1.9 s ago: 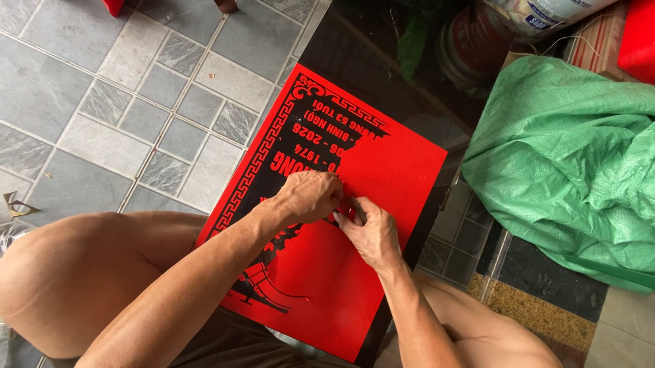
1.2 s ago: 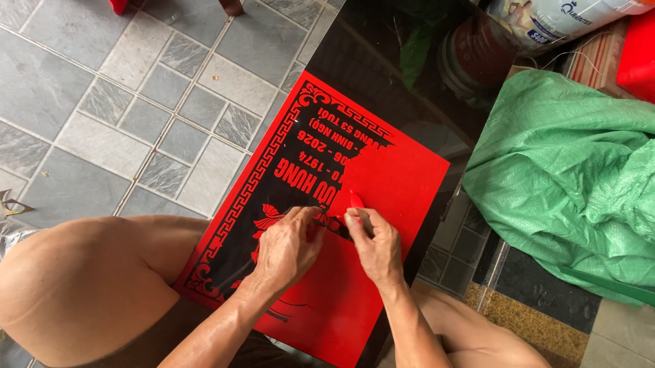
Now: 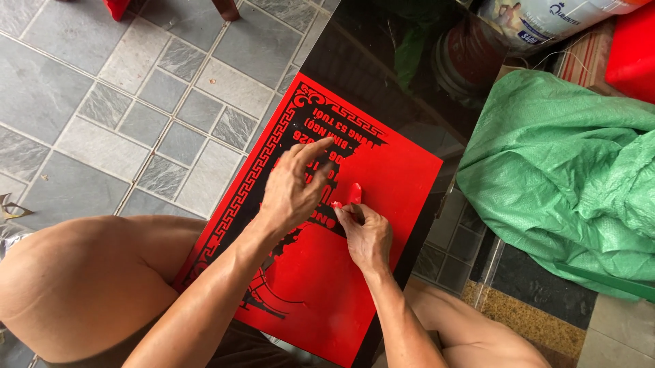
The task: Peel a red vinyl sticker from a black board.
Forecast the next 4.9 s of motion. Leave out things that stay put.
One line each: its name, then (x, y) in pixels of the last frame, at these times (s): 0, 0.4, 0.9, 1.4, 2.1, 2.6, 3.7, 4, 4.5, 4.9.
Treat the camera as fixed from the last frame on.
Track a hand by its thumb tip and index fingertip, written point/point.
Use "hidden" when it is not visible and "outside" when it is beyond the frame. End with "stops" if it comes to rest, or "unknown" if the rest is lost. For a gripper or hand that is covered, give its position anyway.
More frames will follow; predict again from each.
small metal blade: (357, 214) (364, 217) (377, 212) (386, 212) (390, 209) hidden hidden hidden (359, 240) (354, 226)
strip of red vinyl: (352, 198) (350, 206) (354, 207) (359, 210) (360, 212) (355, 205) (327, 207) (331, 204) (326, 207) (325, 206)
left hand: (333, 176)/(334, 162) (310, 235)/(312, 210) (313, 243)/(311, 214) (311, 245)/(310, 214) (316, 249)/(314, 215) (351, 225)/(358, 193) (323, 222)/(318, 222) (324, 221)/(319, 220) (323, 222)/(320, 219) (321, 222)/(326, 216)
right hand: (337, 210)/(340, 219) (345, 213)/(348, 220) (358, 211)/(355, 215) (368, 209)/(366, 214) (372, 209)/(368, 212) (363, 198)/(365, 202) (349, 249)/(353, 251) (343, 246)/(348, 247) (365, 236)/(365, 233) (359, 227)/(360, 215)

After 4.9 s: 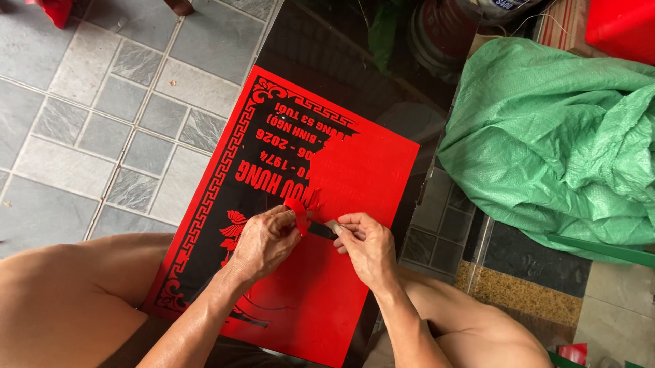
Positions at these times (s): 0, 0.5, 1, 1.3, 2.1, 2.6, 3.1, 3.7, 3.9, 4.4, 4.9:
small metal blade: (335, 227) (331, 221) (334, 218) (342, 221) (364, 230) (366, 212) hidden hidden hidden hidden hidden
strip of red vinyl: (301, 211) (301, 211) (322, 203) (330, 203) (356, 205) (352, 201) (351, 204) (357, 200) (357, 200) (333, 218) (337, 222)
left hand: (298, 228)/(303, 221) (299, 227)/(300, 222) (313, 216)/(312, 219) (327, 206)/(323, 211) (354, 185)/(354, 188) (344, 183)/(346, 181) (336, 206)/(347, 193) (349, 192)/(348, 188) (338, 181)/(342, 190) (356, 256)/(333, 220) (359, 264)/(342, 232)
right hand: (340, 227)/(340, 214) (333, 218)/(334, 218) (335, 212)/(333, 214) (343, 213)/(339, 213) (343, 224)/(355, 217) (347, 209)/(360, 221) (352, 206)/(354, 205) (355, 207)/(359, 204) (355, 209)/(357, 203) (334, 182)/(347, 192) (328, 206)/(335, 209)

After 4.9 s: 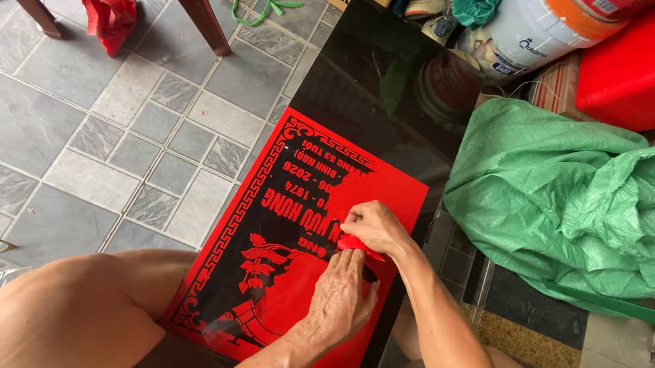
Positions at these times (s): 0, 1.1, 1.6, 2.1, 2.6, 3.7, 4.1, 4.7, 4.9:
small metal blade: hidden hidden hidden (385, 238) (394, 231) (403, 223) (401, 214) (400, 217) hidden
strip of red vinyl: (353, 243) (366, 225) (367, 219) (366, 213) (366, 210) (369, 203) (367, 195) (374, 193) (378, 198)
left hand: (373, 284)/(358, 253) (362, 233)/(361, 222) (360, 213)/(358, 209) (362, 207)/(360, 203) (356, 205)/(358, 200) (366, 202)/(358, 201) (365, 198)/(359, 195) (368, 201)/(361, 189) (374, 194)/(371, 192)
right hand: (345, 228)/(351, 232) (370, 253)/(376, 256) (374, 248)/(382, 243) (371, 240)/(382, 250) (379, 236)/(383, 241) (389, 226)/(390, 230) (385, 221)/(386, 226) (386, 222)/(391, 225) (390, 222)/(390, 217)

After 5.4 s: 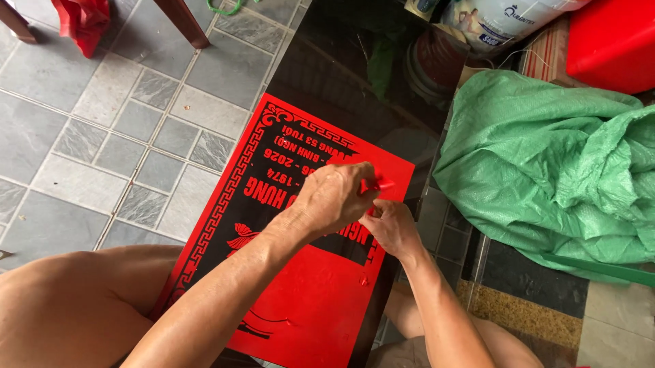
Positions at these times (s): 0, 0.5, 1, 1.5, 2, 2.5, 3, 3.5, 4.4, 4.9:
strip of red vinyl: (377, 184) (361, 200) (382, 221) (370, 219) (372, 227) (368, 209) (376, 220) (377, 228) (380, 230) (374, 225)
left hand: (376, 194)/(373, 183) (373, 194)/(359, 196) (364, 223)/(367, 221) (363, 218)/(366, 218) (363, 218)/(367, 220) (370, 209)/(366, 206) (373, 220)/(366, 224) (376, 239)/(379, 214) (375, 225)/(368, 223) (370, 224)/(364, 222)
right hand: (354, 211)/(373, 225) (375, 230)/(380, 232) (385, 225)/(383, 228) (402, 224)/(398, 216) (383, 238)/(385, 239) (386, 241)/(376, 250) (387, 239)/(377, 248) (413, 241)/(395, 241) (389, 236)/(389, 238) (386, 232)/(386, 233)

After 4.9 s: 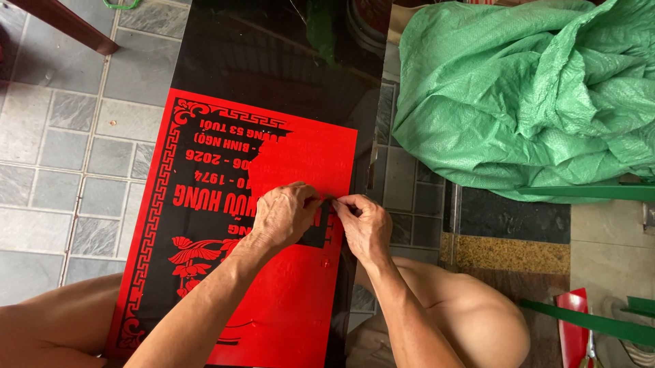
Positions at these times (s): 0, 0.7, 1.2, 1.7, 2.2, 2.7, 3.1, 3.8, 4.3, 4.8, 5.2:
strip of red vinyl: (323, 200) (316, 206) (292, 199) (267, 202) (271, 194) (280, 198) (276, 185) (273, 182) (275, 177) (260, 183) (251, 189)
left hand: (318, 201)/(313, 199) (316, 205)/(311, 206) (293, 188)/(287, 197) (265, 181)/(267, 189) (260, 173)/(254, 170) (269, 192)/(266, 199) (268, 181)/(267, 184) (260, 170)/(258, 184) (260, 177)/(264, 177) (251, 181)/(249, 183) (242, 187)/(235, 192)

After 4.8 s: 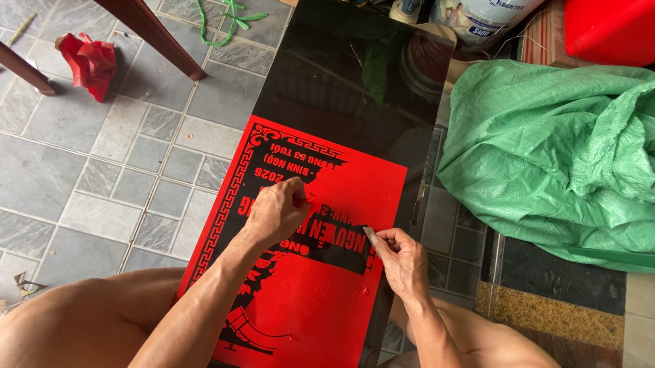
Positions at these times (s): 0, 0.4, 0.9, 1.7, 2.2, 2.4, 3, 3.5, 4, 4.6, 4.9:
small metal blade: (370, 235) (371, 236) (371, 236) (370, 236) (320, 215) (322, 212) (321, 214) (320, 214) (320, 213) (321, 213) (328, 213)
strip of red vinyl: (309, 205) (300, 209) (299, 222) (292, 206) (296, 206) (295, 203) (301, 197) (304, 196) (317, 182) (323, 179) (309, 190)
left hand: (302, 202)/(299, 203) (293, 206)/(285, 210) (300, 221)/(293, 224) (282, 201)/(278, 204) (286, 200)/(280, 204) (286, 201)/(280, 206) (292, 195)/(286, 197) (297, 185)/(294, 185) (312, 175)/(309, 174) (317, 168)/(315, 167) (314, 170)/(308, 173)
right hand: (374, 237)/(374, 239) (374, 238)/(374, 240) (374, 239)/(373, 241) (374, 238)/(374, 241) (325, 214)/(327, 219) (324, 213)/(326, 218) (320, 213)/(326, 219) (322, 214)/(327, 219) (318, 210)/(325, 221) (318, 208)/(326, 222) (328, 213)/(329, 218)

